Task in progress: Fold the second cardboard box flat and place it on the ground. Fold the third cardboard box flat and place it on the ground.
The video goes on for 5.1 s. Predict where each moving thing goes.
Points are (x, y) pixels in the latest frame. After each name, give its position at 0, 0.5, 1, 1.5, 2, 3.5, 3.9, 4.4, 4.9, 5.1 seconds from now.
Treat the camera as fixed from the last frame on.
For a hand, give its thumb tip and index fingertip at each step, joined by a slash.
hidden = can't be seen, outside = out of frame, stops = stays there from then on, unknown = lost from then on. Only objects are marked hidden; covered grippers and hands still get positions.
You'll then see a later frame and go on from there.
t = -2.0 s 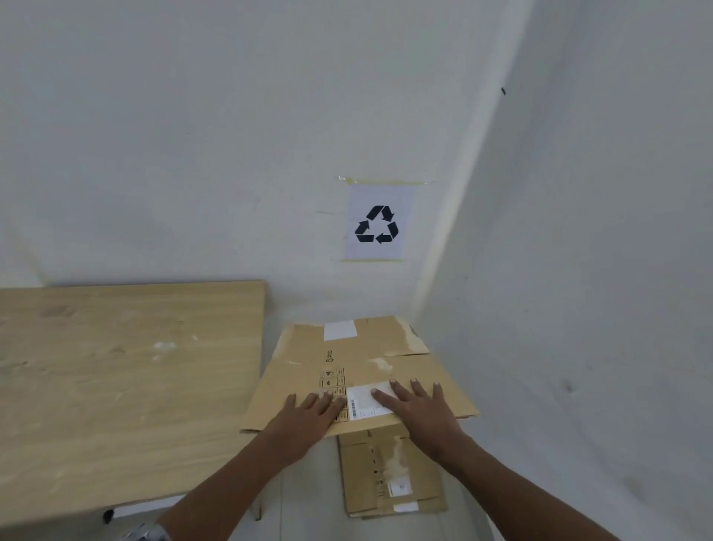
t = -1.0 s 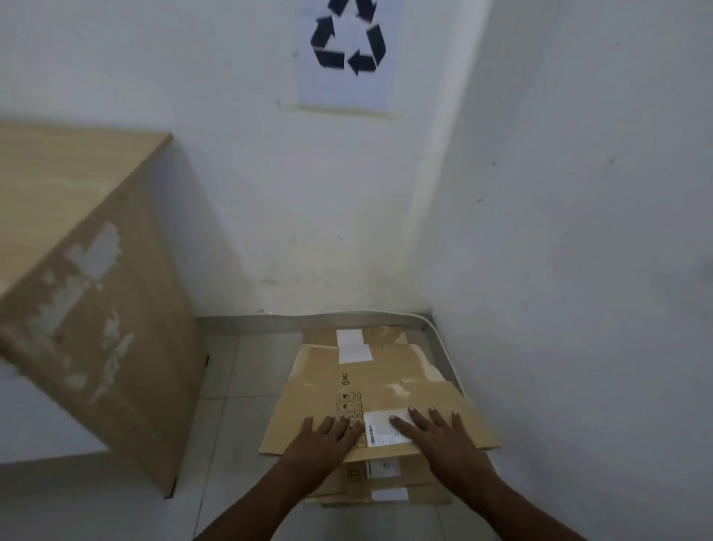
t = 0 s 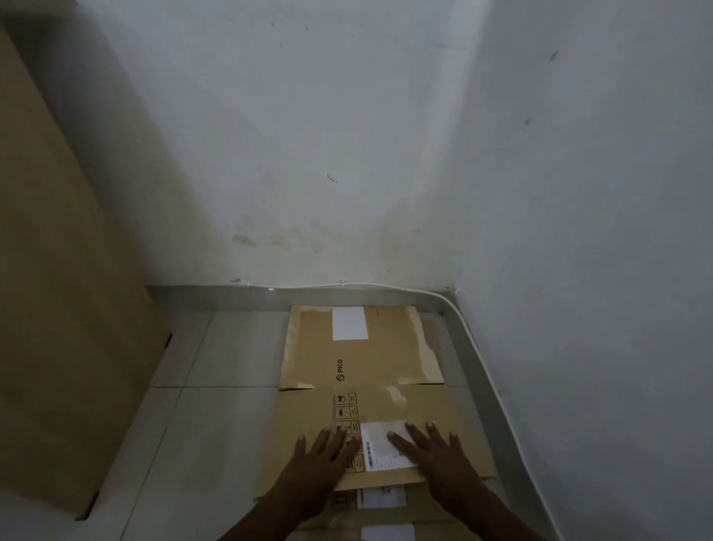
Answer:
flattened cardboard box with white shipping label: (369, 389) (365, 400) (365, 402) (361, 408) (361, 408) hidden hidden hidden hidden hidden
left hand: (325, 482)/(356, 434) (333, 516)/(352, 459) (331, 521)/(354, 461) (308, 483)/(321, 439) (221, 450)/(244, 403) unknown
right hand: (426, 465)/(391, 430) (408, 515)/(387, 460) (408, 519)/(386, 462) (387, 462)/(379, 442) (386, 441)/(368, 411) unknown

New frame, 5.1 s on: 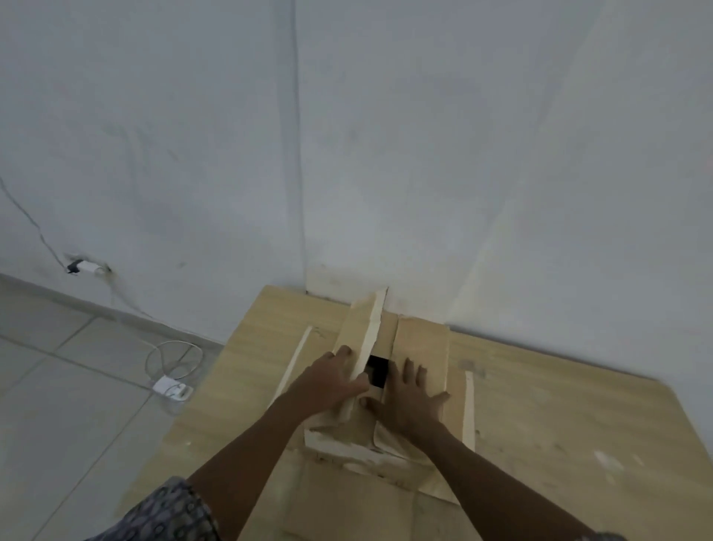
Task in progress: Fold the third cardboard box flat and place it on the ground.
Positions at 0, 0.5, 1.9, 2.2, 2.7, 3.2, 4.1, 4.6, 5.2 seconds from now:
cardboard box with battery mark and torn patches: (377, 396) (480, 426) (494, 427) (477, 420) (475, 427) (481, 424) (471, 437) (442, 423) (474, 437)
left hand: (369, 376)/(349, 352) (455, 387)/(453, 373) (459, 442)/(463, 420) (436, 419)/(446, 413) (444, 427)/(420, 444) (420, 451)/(357, 373) (508, 399)/(516, 401) (438, 369)/(453, 366) (464, 434)/(476, 420)
right hand: (364, 397)/(391, 360) (525, 418)/(529, 373) (540, 397)/(539, 370) (535, 408)/(539, 379) (527, 400)/(540, 379) (555, 353)/(553, 358) (474, 362)/(482, 373) (461, 350)/(460, 341) (554, 388)/(547, 380)

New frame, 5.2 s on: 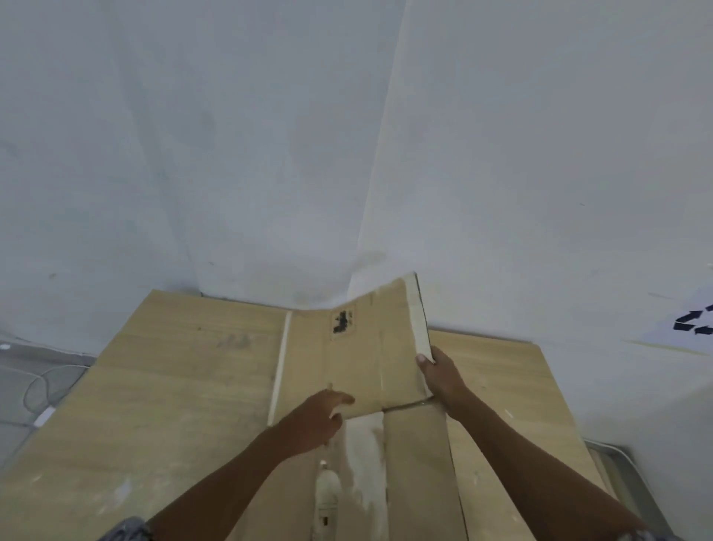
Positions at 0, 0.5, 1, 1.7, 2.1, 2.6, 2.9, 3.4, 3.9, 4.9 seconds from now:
cardboard box with battery mark and torn patches: (356, 417) (376, 440) (376, 438) (371, 421) (372, 415) (376, 424) (373, 439) (380, 446) stops
left hand: (337, 415)/(352, 400) (349, 445)/(365, 416) (352, 456)/(370, 386) (361, 382)/(360, 334) (362, 382)/(366, 330) (362, 383)/(363, 329) (365, 399)/(361, 375) (372, 459)/(358, 425) outside/(354, 516) outside/(351, 506)
right hand: (420, 359)/(417, 353) (417, 420)/(425, 393) (372, 434)/(396, 389) (364, 376)/(393, 332) (378, 353)/(413, 332) (363, 407)/(407, 377) (367, 410)/(405, 377) outside/(393, 513) outside/(404, 498) outside/(412, 504)

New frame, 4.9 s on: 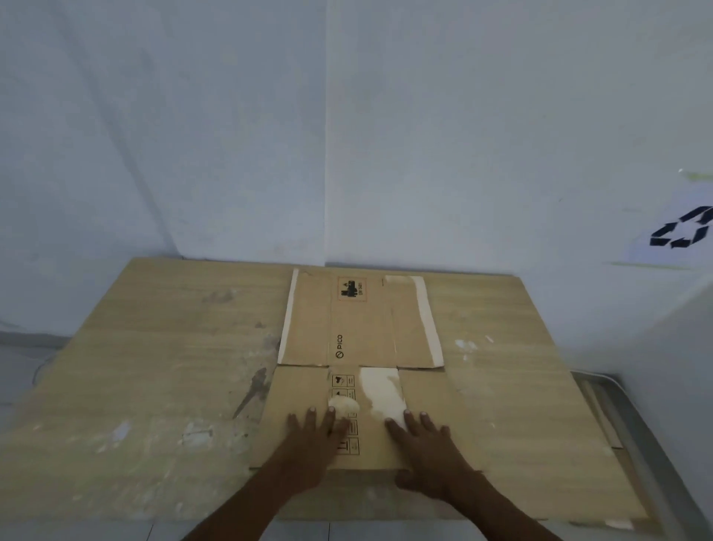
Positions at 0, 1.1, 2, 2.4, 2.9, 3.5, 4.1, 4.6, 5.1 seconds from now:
cardboard box with battery mark and torn patches: (362, 367) (604, 448) (712, 416) outside (710, 470) (629, 478) (606, 455) (591, 453) (591, 452)
left hand: (315, 472)/(334, 423) (574, 513)/(588, 477) (700, 484)/(703, 442) outside (684, 503)/(700, 478) (612, 509)/(623, 491) (596, 500)/(608, 479) (590, 514)/(599, 488) (591, 511)/(605, 490)
right hand: (400, 475)/(391, 415) (707, 530)/(650, 479) outside outside outside (679, 514)/(652, 492) (648, 497)/(630, 477) (629, 515)/(615, 487) (633, 518)/(612, 488)

